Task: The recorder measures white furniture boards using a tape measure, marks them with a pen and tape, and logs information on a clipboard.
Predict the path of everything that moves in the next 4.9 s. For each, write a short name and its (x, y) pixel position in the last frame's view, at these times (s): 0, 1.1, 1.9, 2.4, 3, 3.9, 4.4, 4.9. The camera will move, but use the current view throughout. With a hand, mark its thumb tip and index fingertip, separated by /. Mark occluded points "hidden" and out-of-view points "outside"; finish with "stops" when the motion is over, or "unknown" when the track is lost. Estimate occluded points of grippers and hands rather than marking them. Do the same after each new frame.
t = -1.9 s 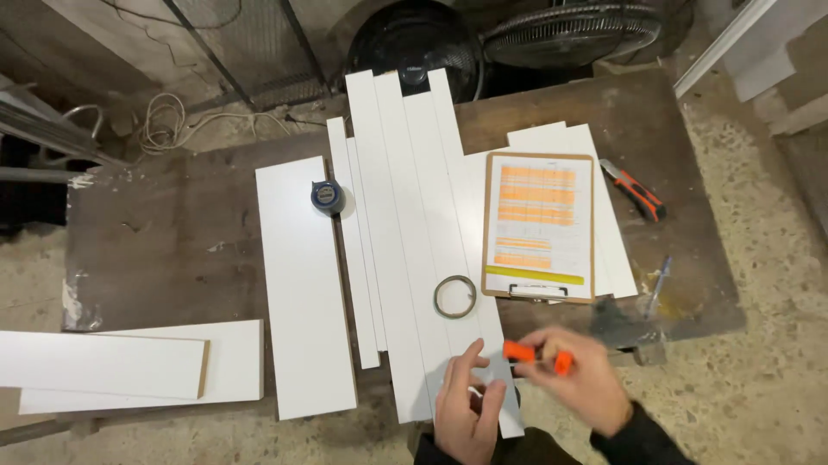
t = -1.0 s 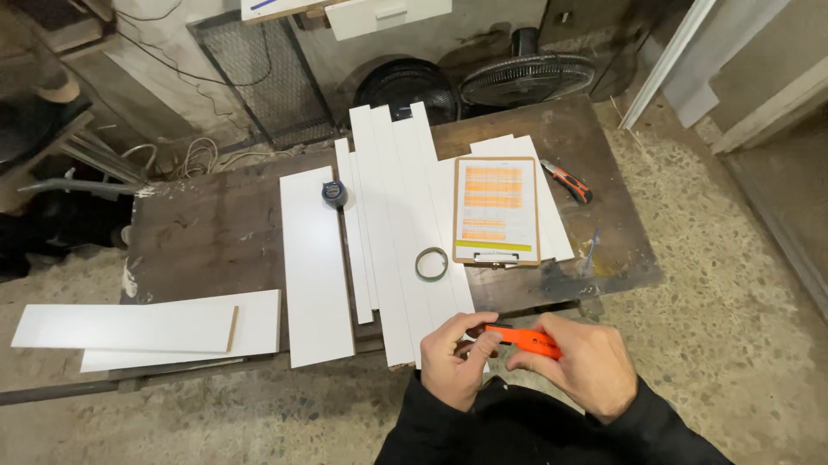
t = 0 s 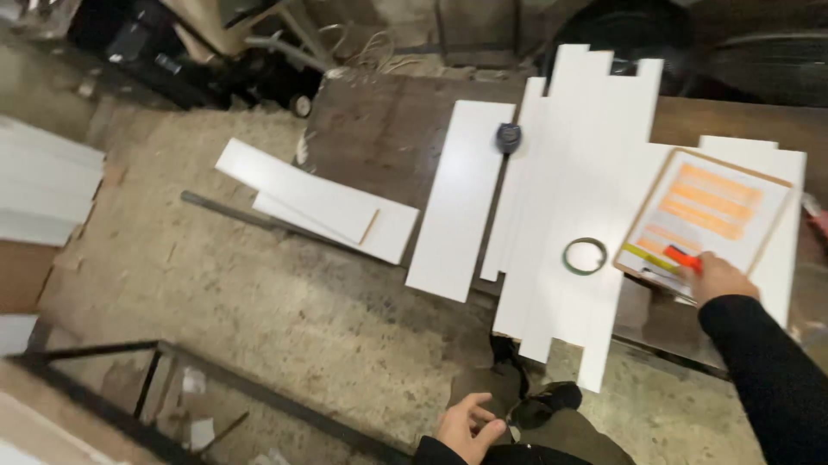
blue and grey tape measure: (508, 137) (508, 137) (492, 150) (459, 259) (423, 218) (419, 85) (367, 16) (498, 65)
wide white board: (461, 198) (461, 198) (445, 193) (397, 152) (417, 93) (433, 92) (410, 104) (437, 84)
left hand: (498, 420)/(489, 396) (368, 299)/(368, 291) (397, 297)/(390, 295) (340, 183)/(350, 180) (338, 23)/(321, 8) (387, 20)/outside (362, 0)/outside (382, 25)/outside
right hand: (677, 268)/(701, 265) (468, 263)/(487, 252) (480, 167)/(506, 144) (482, 247)/(469, 241) (448, 214)/(437, 198) (399, 108)/(437, 66) (352, 44)/outside (469, 83)/(511, 42)

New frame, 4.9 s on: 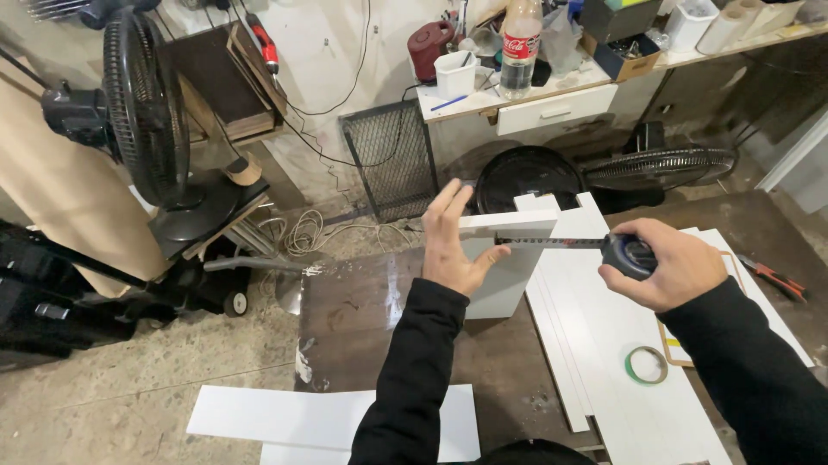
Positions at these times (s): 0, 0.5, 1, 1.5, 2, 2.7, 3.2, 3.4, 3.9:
blue and grey tape measure: (629, 256) (570, 240) (600, 214) (620, 205) (620, 208) (620, 206) (620, 203) (623, 204) (603, 346)
wide white board: (502, 265) (502, 262) (485, 256) (484, 251) (482, 256) (480, 256) (480, 255) (480, 252) (480, 277)
left hand: (516, 252)/(477, 199) (477, 235)/(460, 215) (440, 223)/(448, 220) (434, 216)/(447, 216) (437, 216)/(448, 213) (437, 217)/(446, 217) (437, 217)/(447, 218) (437, 218)/(447, 218) (440, 264)/(433, 243)
right hand: (604, 274)/(620, 234) (547, 260)/(580, 207) (575, 236)/(599, 195) (597, 229)/(618, 190) (596, 230)/(616, 192) (595, 229)/(614, 194) (596, 226)/(615, 197) (598, 227)/(616, 197) (581, 353)/(594, 330)

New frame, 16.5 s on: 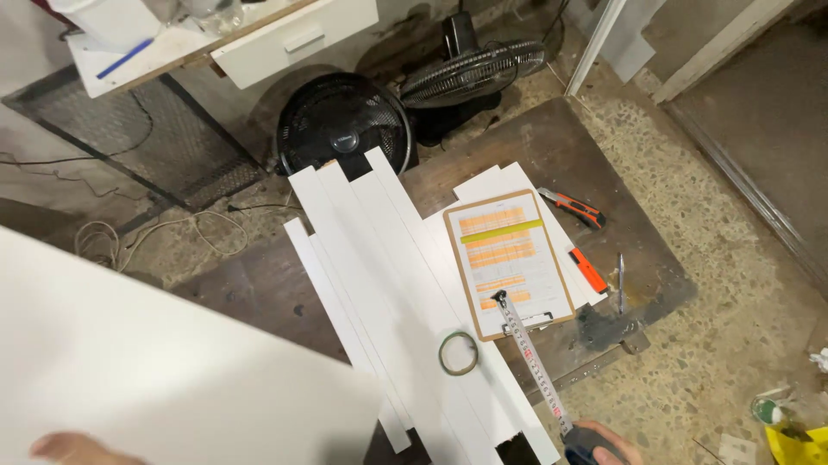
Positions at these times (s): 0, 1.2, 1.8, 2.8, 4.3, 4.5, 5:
blue and grey tape measure: (589, 447) outside outside outside (385, 275) stops
wide white board: hidden (323, 425) (38, 341) outside (320, 418) (361, 399) (388, 379)
green tape roll: (458, 353) (458, 353) (458, 353) (458, 353) (458, 353) (441, 326) (395, 267)
right hand: (596, 448)/(578, 427) outside/(409, 410) outside outside (413, 312)/(424, 286) (441, 350)/(442, 336) (386, 293)/(393, 267)

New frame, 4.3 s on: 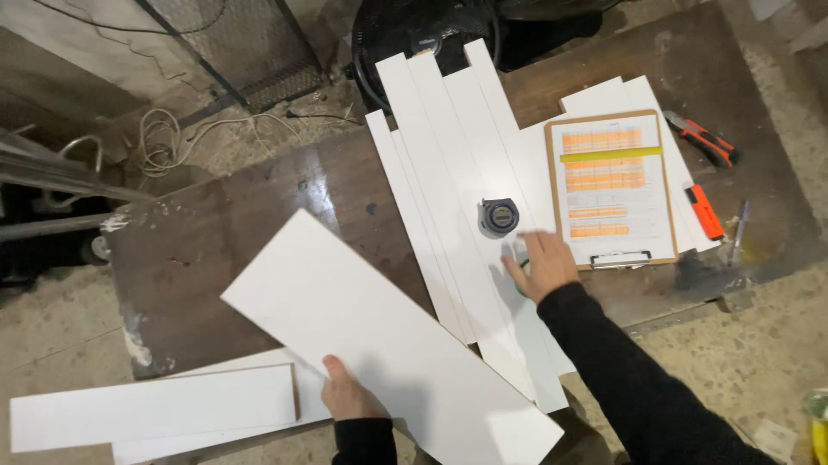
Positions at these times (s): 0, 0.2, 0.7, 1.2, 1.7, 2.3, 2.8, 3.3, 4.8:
blue and grey tape measure: (499, 216) (499, 216) (485, 218) (590, 208) (640, 214) stops
wide white board: (388, 355) (429, 345) (453, 332) (493, 307) (560, 278) stops
green tape roll: (524, 275) (527, 290) (482, 224) (593, 225) (631, 315) (732, 432) (804, 444) outside outside
left hand: (323, 364)/(350, 360) (376, 335)/(395, 337) (411, 317)/(426, 330) (460, 287)/(455, 314) (636, 324)/(617, 279) outside outside unknown
right hand: (505, 265)/(522, 240) (520, 312)/(524, 297) (471, 241)/(484, 214) (573, 235)/(595, 218) (674, 327)/(682, 316) outside outside outside outside

